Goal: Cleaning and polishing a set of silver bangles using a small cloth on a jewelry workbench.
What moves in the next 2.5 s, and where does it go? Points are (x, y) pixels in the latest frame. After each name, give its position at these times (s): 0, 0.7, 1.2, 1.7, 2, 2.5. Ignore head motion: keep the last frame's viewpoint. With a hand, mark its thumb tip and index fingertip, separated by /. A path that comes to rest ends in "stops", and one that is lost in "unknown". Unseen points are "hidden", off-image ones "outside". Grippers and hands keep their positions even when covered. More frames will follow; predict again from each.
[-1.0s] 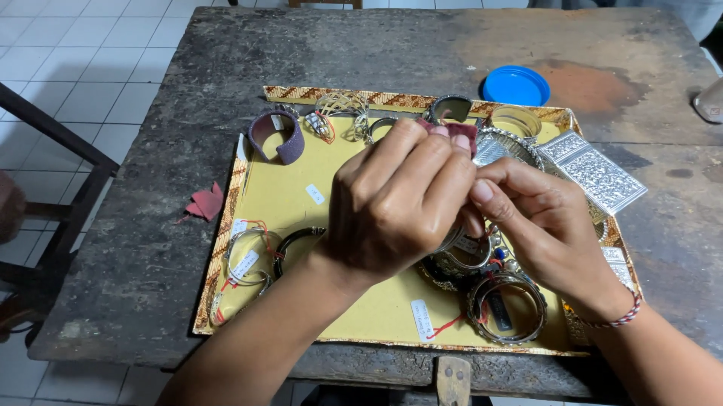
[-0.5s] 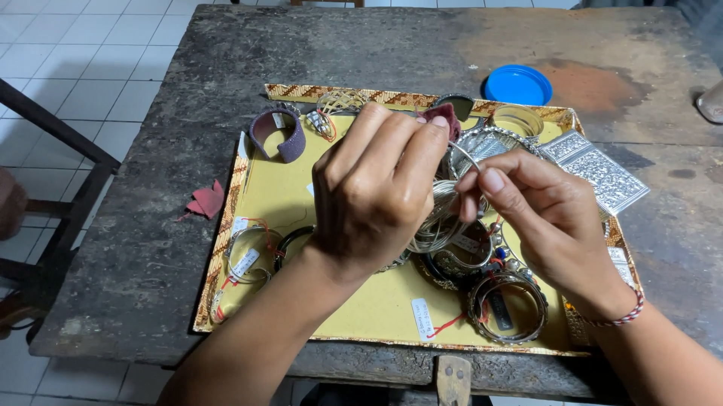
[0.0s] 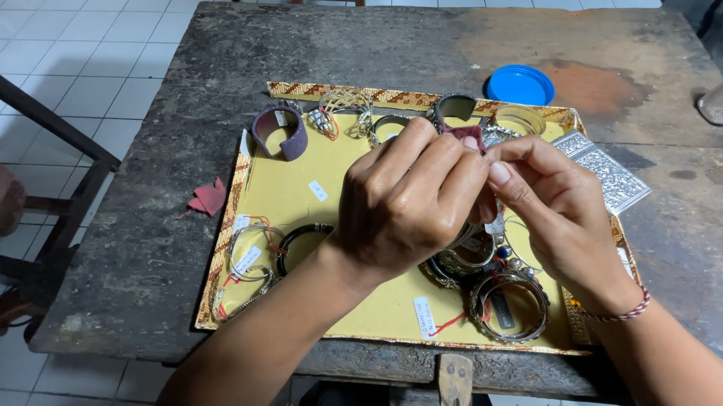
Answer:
bunch of thin silver bangles: (469, 226) (478, 214) (480, 220) (483, 219) (483, 221) (450, 197)
left hand: (469, 134)/(452, 191) (437, 141)/(453, 181) (453, 153)/(458, 186) (454, 159)/(463, 191) (453, 163)/(463, 174) (386, 124)/(409, 120)
right hand: (495, 172)/(483, 174) (525, 106)/(472, 91) (416, 92)/(360, 88) (385, 103)/(335, 92) (350, 108)/(278, 97) (438, 20)/(455, 57)

